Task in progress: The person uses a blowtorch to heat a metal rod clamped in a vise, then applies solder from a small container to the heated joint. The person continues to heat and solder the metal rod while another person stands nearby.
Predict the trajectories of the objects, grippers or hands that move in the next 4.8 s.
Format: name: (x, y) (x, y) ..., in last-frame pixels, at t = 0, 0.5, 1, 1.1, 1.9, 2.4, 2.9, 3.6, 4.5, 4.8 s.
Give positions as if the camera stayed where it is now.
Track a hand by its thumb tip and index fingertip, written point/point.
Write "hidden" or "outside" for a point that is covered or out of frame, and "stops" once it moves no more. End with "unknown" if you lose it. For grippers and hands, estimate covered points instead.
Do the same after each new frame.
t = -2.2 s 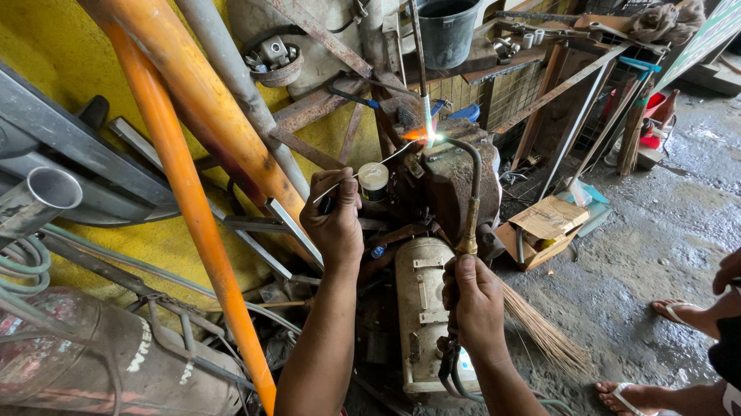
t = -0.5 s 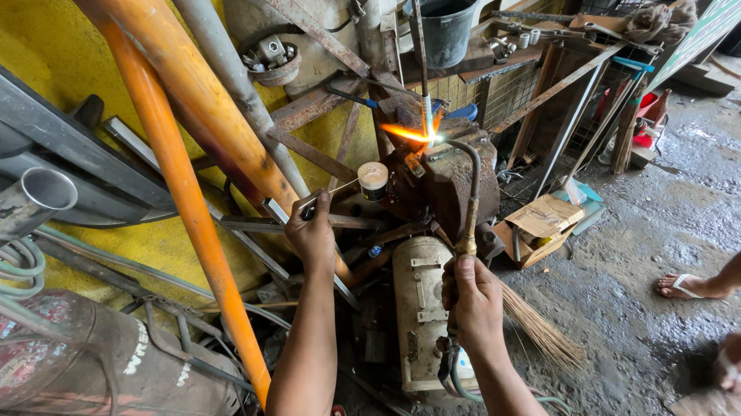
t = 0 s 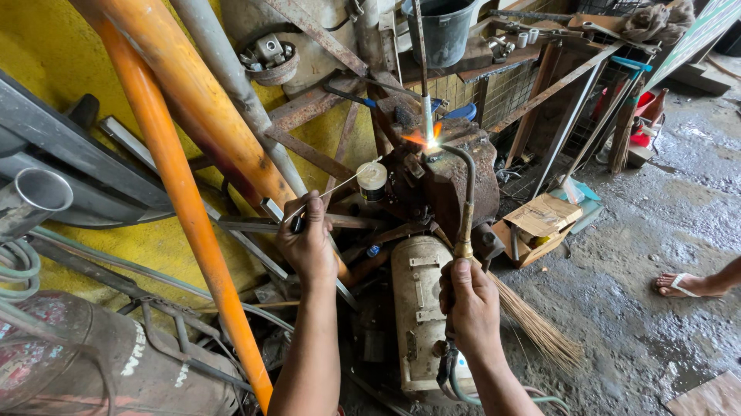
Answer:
thin solder rod: (333, 188) (373, 177) (358, 172) (362, 173) (364, 177) (373, 175) stops
left hand: (317, 198)/(318, 197) (369, 183)/(364, 174) (347, 182)/(342, 175) (352, 182)/(348, 174) (355, 187)/(351, 179) (363, 184)/(360, 176) stops

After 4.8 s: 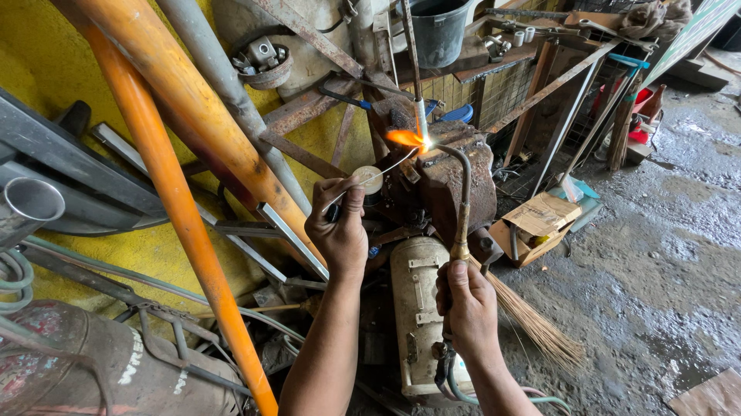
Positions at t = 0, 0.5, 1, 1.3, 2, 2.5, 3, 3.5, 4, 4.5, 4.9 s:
gas blowtorch with curved neck: (461, 242) (460, 242) (459, 242) (459, 243) (453, 246) (466, 257) (476, 258) (461, 250) stops
thin solder rod: (370, 178) (371, 178) (371, 179) (372, 179) (292, 189) (324, 191) (330, 184) (371, 183) (377, 176) (377, 175) (365, 182)
left hand: (361, 189)/(358, 180) (362, 188)/(359, 181) (362, 190)/(360, 182) (362, 189)/(359, 182) (307, 181)/(304, 179) (320, 192)/(320, 193) (319, 188)/(319, 186) (358, 190)/(358, 186) (366, 182)/(368, 177) (365, 182)/(365, 176) (350, 189)/(354, 189)
right hand: (462, 264)/(440, 279) (460, 264)/(440, 281) (458, 264)/(439, 281) (459, 265)/(440, 281) (451, 266)/(434, 285) (464, 279)/(445, 293) (470, 281)/(452, 288) (454, 270)/(439, 281) stops

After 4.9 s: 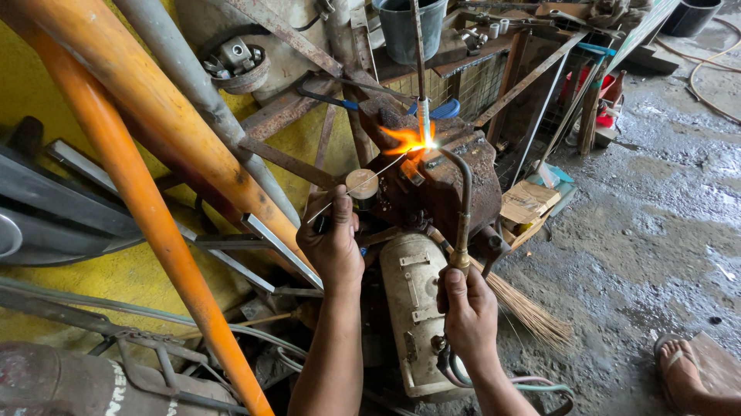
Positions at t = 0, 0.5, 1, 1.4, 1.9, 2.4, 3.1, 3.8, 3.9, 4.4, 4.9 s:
gas blowtorch with curved neck: (460, 251) (476, 254) (493, 254) (496, 252) (493, 254) (495, 256) (492, 255) stops
thin solder rod: (359, 186) (377, 177) (382, 173) (386, 172) (386, 172) (393, 173) stops
left hand: (345, 194)/(348, 193) (362, 186)/(365, 182) (371, 177)/(373, 176) (374, 177)/(374, 174) (378, 178)/(377, 172) (387, 179)/(383, 173) (375, 183)/(374, 178) (384, 182)/(380, 177) stops
right hand: (452, 271)/(440, 283) (459, 276)/(457, 278) (472, 274)/(472, 276) (475, 274)/(475, 275) (473, 274)/(473, 280) stops

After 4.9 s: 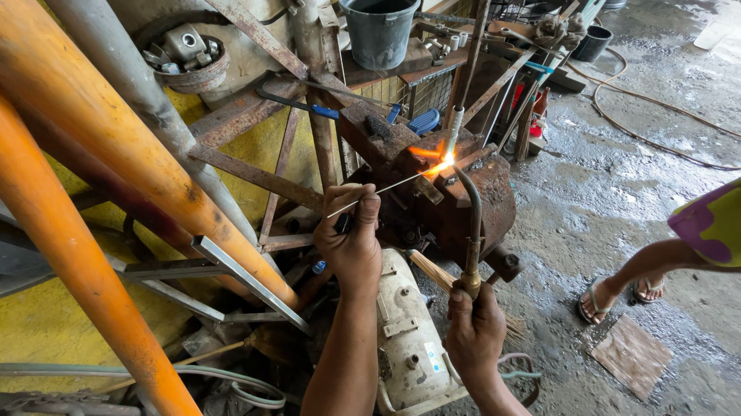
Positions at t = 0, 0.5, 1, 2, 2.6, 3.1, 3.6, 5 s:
thin solder rod: (384, 190) (383, 189) (378, 192) (313, 231) (319, 229) (325, 217) (387, 203) (384, 199)
left hand: (377, 198)/(373, 191) (375, 196)/(371, 189) (370, 200)/(367, 194) (312, 236)/(309, 232) (323, 229)/(318, 225) (320, 226)/(317, 224) (382, 210)/(375, 202) (377, 208)/(369, 202)

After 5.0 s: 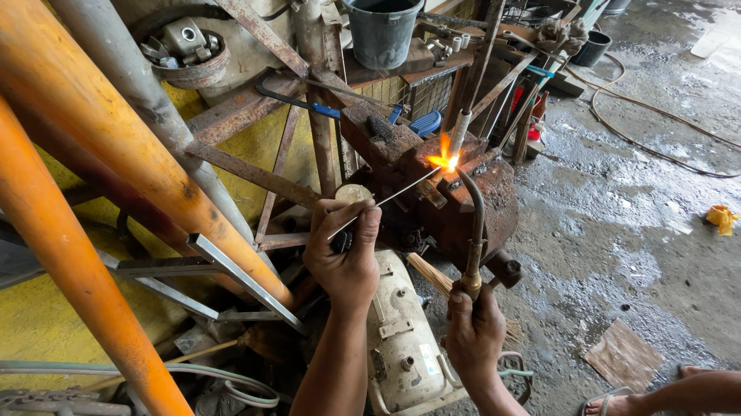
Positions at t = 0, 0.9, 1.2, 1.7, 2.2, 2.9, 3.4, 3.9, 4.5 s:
gas blowtorch with curved neck: (472, 270) (471, 271) (470, 272) (496, 296) (466, 281) (458, 279) (473, 281) (462, 283) (450, 279)
thin solder rod: (384, 201) (384, 203) (385, 204) (363, 220) (374, 216) (317, 220) (285, 228) (288, 229) (362, 215)
left hand: (377, 210)/(370, 203) (378, 212)/(371, 205) (377, 214)/(371, 206) (356, 231)/(349, 223) (373, 226)/(363, 219) (312, 234)/(305, 234) (285, 229)/(283, 232) (286, 233)/(285, 241) (364, 221)/(355, 218)
right hand: (456, 293)/(454, 291) (455, 294)/(452, 295) (456, 295)/(452, 300) (486, 327)/(473, 315) (465, 307)/(455, 310) (459, 307)/(449, 308) (473, 306)/(462, 309) (462, 311)/(452, 310) (450, 304)/(439, 300)

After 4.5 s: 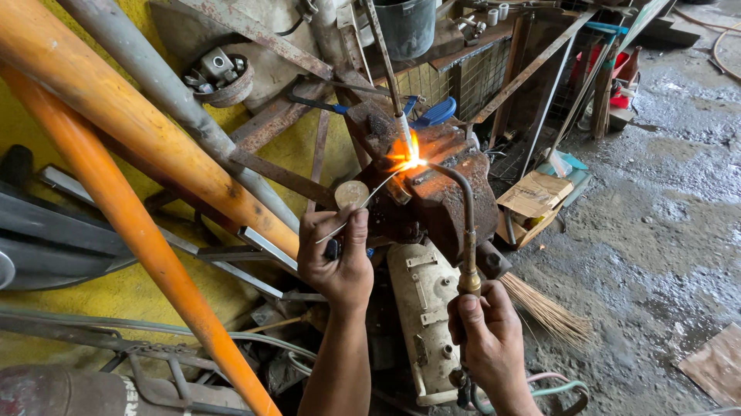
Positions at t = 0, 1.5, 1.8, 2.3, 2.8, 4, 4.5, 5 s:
gas blowtorch with curved neck: (469, 269) (466, 271) (466, 271) (464, 272) (465, 272) (464, 268) (461, 257) (461, 257)
thin solder rod: (360, 208) (370, 215) (371, 217) (373, 215) (374, 215) (376, 213) (350, 207) (310, 214)
left hand: (363, 214)/(352, 211) (376, 223)/(363, 219) (380, 224)/(366, 218) (381, 223)/(365, 216) (382, 222)/(366, 217) (383, 221)/(368, 216) (351, 217)/(341, 215) (305, 221)/(307, 225)
right hand: (466, 295)/(459, 291) (462, 297)/(458, 296) (462, 296)/(458, 297) (459, 297)/(457, 299) (459, 297)/(459, 300) (458, 293)/(458, 295) (456, 285)/(455, 289) (456, 284)/(457, 289)

